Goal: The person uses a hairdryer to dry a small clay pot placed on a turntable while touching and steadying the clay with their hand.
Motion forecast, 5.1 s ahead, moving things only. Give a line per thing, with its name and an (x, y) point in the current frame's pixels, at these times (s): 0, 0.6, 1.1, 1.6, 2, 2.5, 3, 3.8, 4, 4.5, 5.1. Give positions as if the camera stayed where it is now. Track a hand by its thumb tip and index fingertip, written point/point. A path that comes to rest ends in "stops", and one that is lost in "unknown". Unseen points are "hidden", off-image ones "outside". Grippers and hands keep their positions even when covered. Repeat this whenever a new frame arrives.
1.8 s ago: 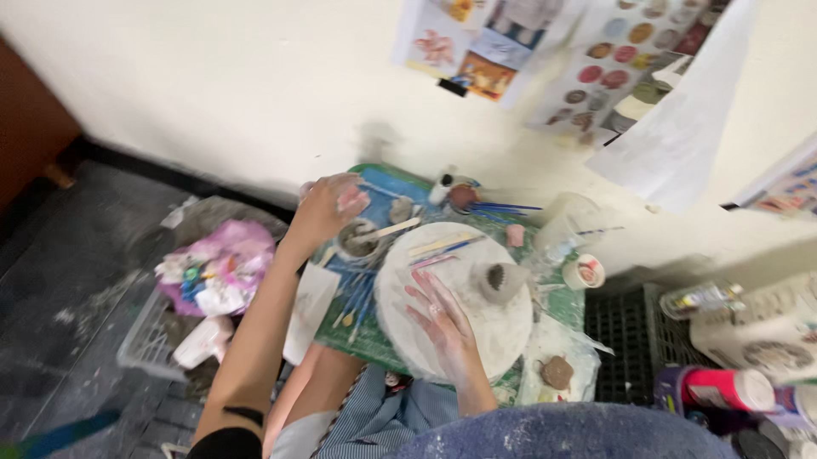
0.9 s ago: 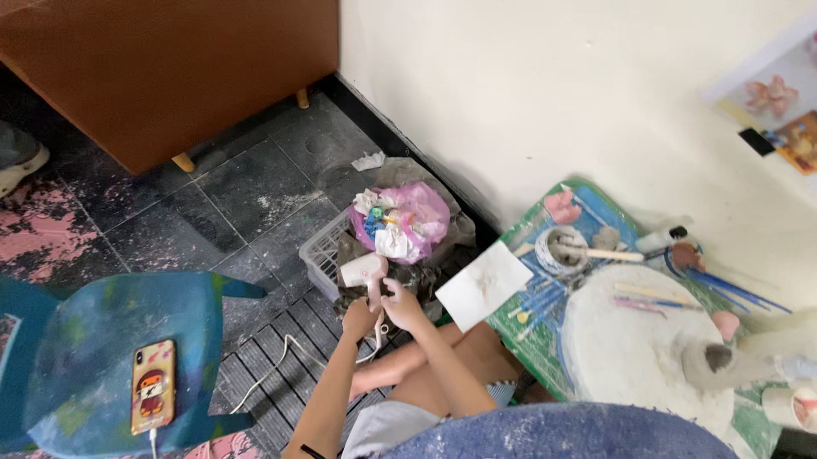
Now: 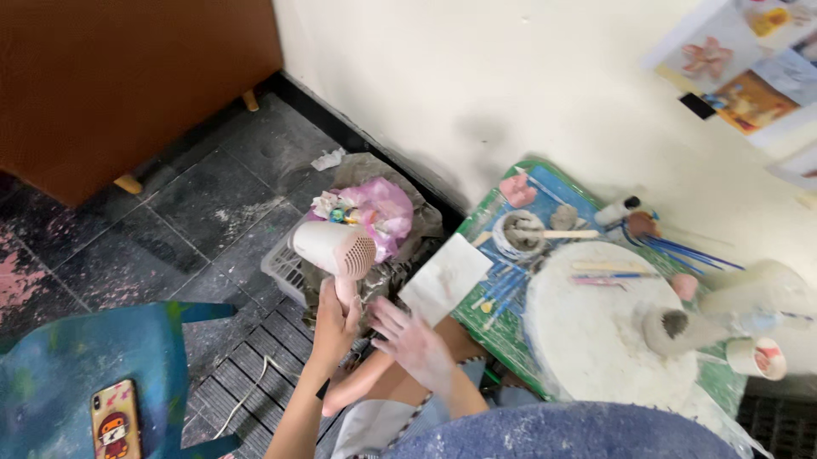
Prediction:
white and pink hairdryer: (336, 251) (334, 211) (390, 238) (470, 273) (474, 283) (580, 354) (601, 399) (584, 385) (584, 393) (668, 429) outside
left hand: (356, 296)/(341, 278) (336, 249)/(317, 229) (401, 277)/(373, 233) (434, 303)/(425, 275) (432, 314)/(423, 283) (520, 391)/(527, 350) (533, 410)/(540, 381) (529, 404)/(526, 378) (536, 418)/(533, 381) (536, 429)/(543, 395) (523, 411)/(520, 379)
right hand: (414, 304)/(376, 296) (536, 358)/(488, 330) (507, 358)/(472, 334) (522, 361)/(489, 336) (510, 363)/(478, 336) (501, 374)/(513, 353) (506, 388)/(523, 369) (497, 395)/(518, 380) (495, 413)/(516, 392) (573, 444)/(596, 428) outside

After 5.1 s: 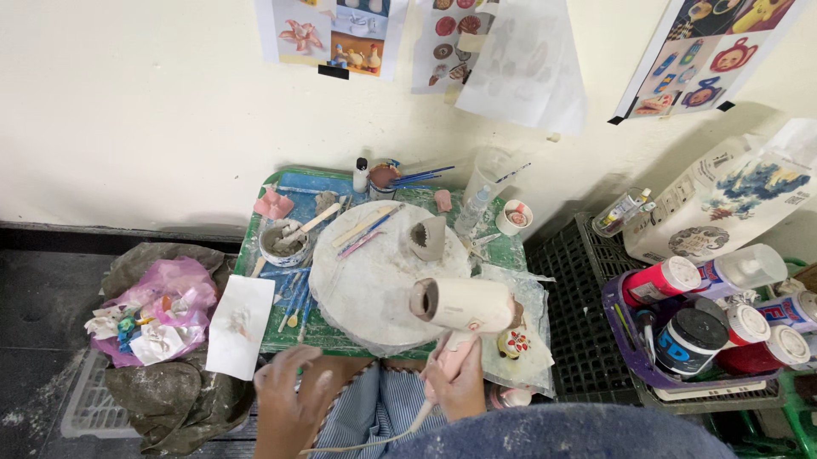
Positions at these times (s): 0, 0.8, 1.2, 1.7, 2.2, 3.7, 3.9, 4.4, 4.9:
white and pink hairdryer: (466, 309) (492, 294) (522, 286) (538, 289) (527, 329) (512, 337) (499, 338) (527, 339) (529, 333)
small gray clay pot: (426, 238) (426, 238) (426, 238) (435, 249) (424, 289) (420, 288) (424, 285) (431, 274) (433, 267)
left hand: (327, 375)/(312, 351) (442, 381)/(441, 363) (436, 381)/(440, 358) (384, 329)/(378, 311) (377, 315)/(371, 293) (424, 331)/(391, 282) (429, 350)/(400, 300) (433, 298)/(395, 236) (436, 294)/(404, 234)
right hand: (432, 362)/(449, 335) (463, 346)/(493, 325) (502, 330)/(532, 313) (515, 330)/(555, 317) (512, 367)/(545, 353) (497, 378)/(535, 355) (486, 376)/(520, 358) (504, 374)/(541, 366) (508, 366)/(543, 358)

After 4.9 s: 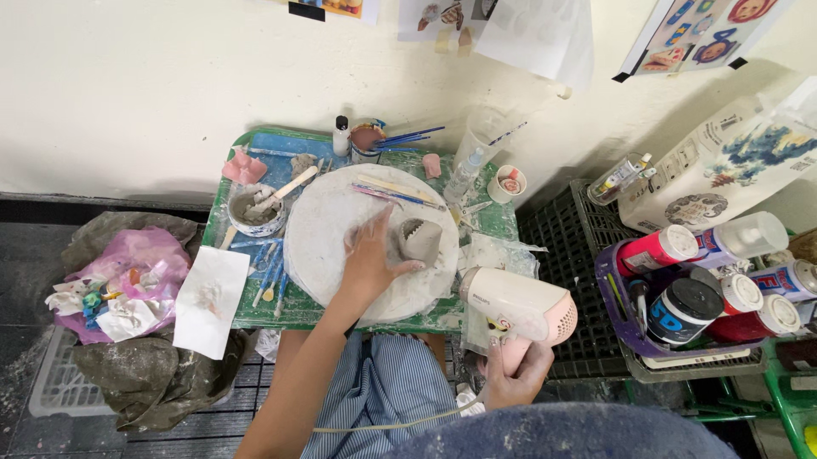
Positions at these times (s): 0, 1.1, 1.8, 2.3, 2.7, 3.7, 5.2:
white and pink hairdryer: (518, 309) (484, 312) (456, 282) (488, 288) (471, 285) (468, 276) (447, 250)
small gray clay pot: (419, 241) (376, 264) (351, 249) (346, 250) (341, 253) (337, 251) (338, 240)
left hand: (422, 269)/(387, 206) (390, 292)/(353, 245) (370, 278)/(339, 219) (371, 283)/(333, 215) (352, 291)/(313, 231) (323, 298)/(307, 266) (335, 282)/(308, 238)
right hand: (496, 342)/(532, 334) (468, 352)/(505, 333) (446, 321)/(475, 305) (466, 331)/(499, 311) (456, 323)/(493, 307) (453, 313)/(485, 289) (439, 287)/(467, 262)

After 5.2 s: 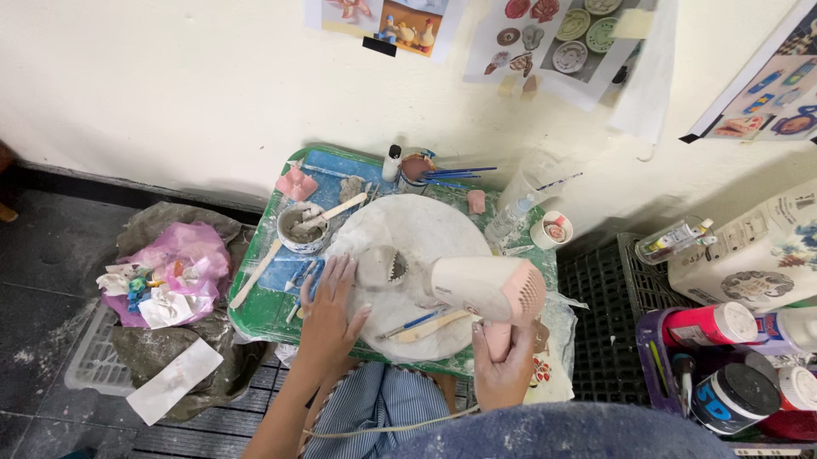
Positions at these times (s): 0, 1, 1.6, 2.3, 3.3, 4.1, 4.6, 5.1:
white and pink hairdryer: (488, 292) (514, 314) (498, 316) (466, 280) (495, 297) (525, 320) (555, 359) (548, 357)
small gray clay pot: (380, 266) (383, 241) (396, 222) (380, 235) (375, 267) (391, 292) (435, 303) (449, 294)
left hand: (372, 307)/(353, 261) (383, 285)/(355, 226) (377, 301)/(355, 257) (377, 340)/(346, 294) (368, 347)/(356, 312) (383, 343)/(361, 303) (422, 353)/(412, 308) (442, 371)/(436, 324)
right hand: (476, 329)/(507, 307) (493, 348)/(530, 332) (479, 345)/(525, 331) (454, 317)/(480, 309) (478, 337)/(497, 324) (499, 352)/(540, 334) (535, 388)/(569, 366) (537, 394)/(572, 381)

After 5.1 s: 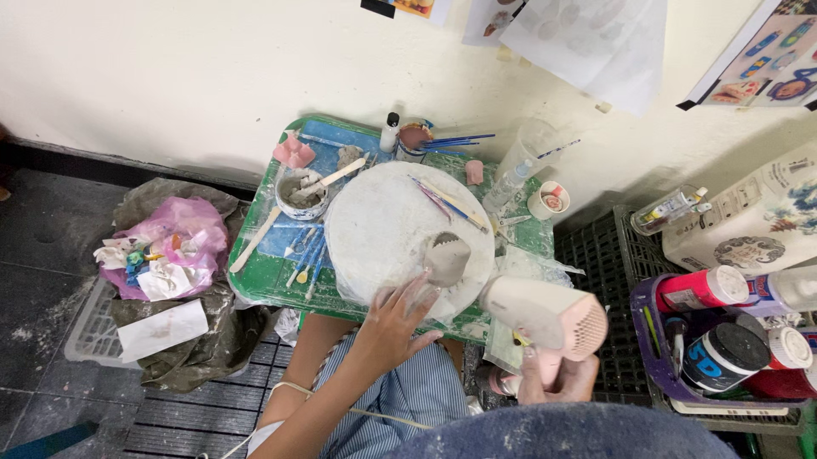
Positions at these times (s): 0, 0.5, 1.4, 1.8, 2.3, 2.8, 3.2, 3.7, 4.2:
white and pink hairdryer: (544, 317) (535, 321) (517, 323) (508, 322) (508, 323) (512, 324) (505, 323) stops
small gray clay pot: (447, 259) (435, 261) (403, 256) (396, 252) (389, 242) (382, 228) (384, 228) (382, 229) (383, 242)
left hand: (439, 334)/(433, 288) (409, 311)/(393, 273) (410, 286)/(384, 234) (409, 280)/(385, 226) (399, 270)/(383, 211) (396, 252)/(367, 193) (401, 258)/(359, 193) (391, 256)/(362, 202) (379, 295)/(349, 248)
right hand: (533, 353)/(566, 340) (515, 356)/(545, 351) (497, 355)/(541, 339) (489, 351)/(526, 341) (491, 353)/(535, 338) (493, 353)/(538, 339) (488, 354)/(531, 338) (486, 353)/(527, 338) (487, 349)/(519, 338)

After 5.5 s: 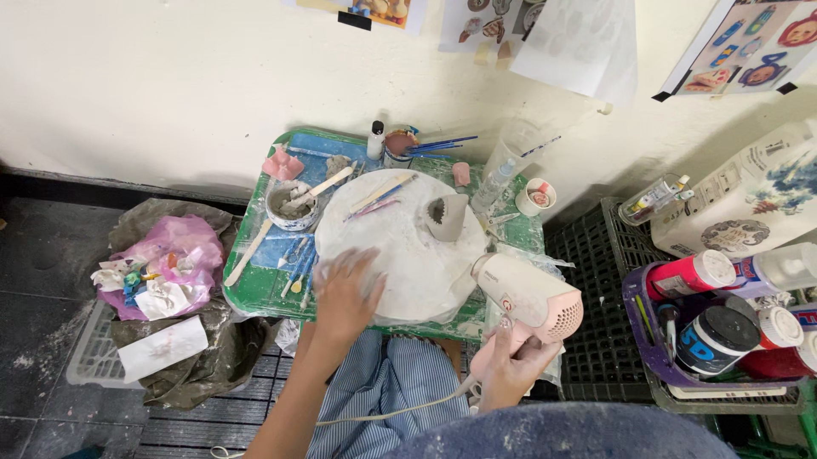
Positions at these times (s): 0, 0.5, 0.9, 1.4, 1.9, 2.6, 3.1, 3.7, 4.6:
white and pink hairdryer: (527, 298) (536, 304) (536, 306) (534, 305) (523, 303) (512, 300) (525, 307) (525, 309) (489, 292)
small gray clay pot: (446, 217) (447, 224) (447, 224) (447, 224) (447, 228) (431, 200) (442, 251) (414, 270) (385, 257)
left hand: (383, 280)/(374, 254) (445, 251)/(425, 208) (436, 251)/(430, 228) (445, 274)/(424, 225) (405, 284)/(392, 243) (401, 309)/(405, 284) (397, 308)/(391, 275) (362, 279)/(357, 254) (396, 279)/(365, 232)
right hand: (506, 325)/(539, 321) (510, 330)/(544, 326) (509, 330)/(544, 325) (508, 331)/(543, 328) (503, 329)/(541, 320) (491, 331)/(527, 323) (503, 332)/(545, 325) (505, 334)/(548, 326) (477, 319)/(511, 307)

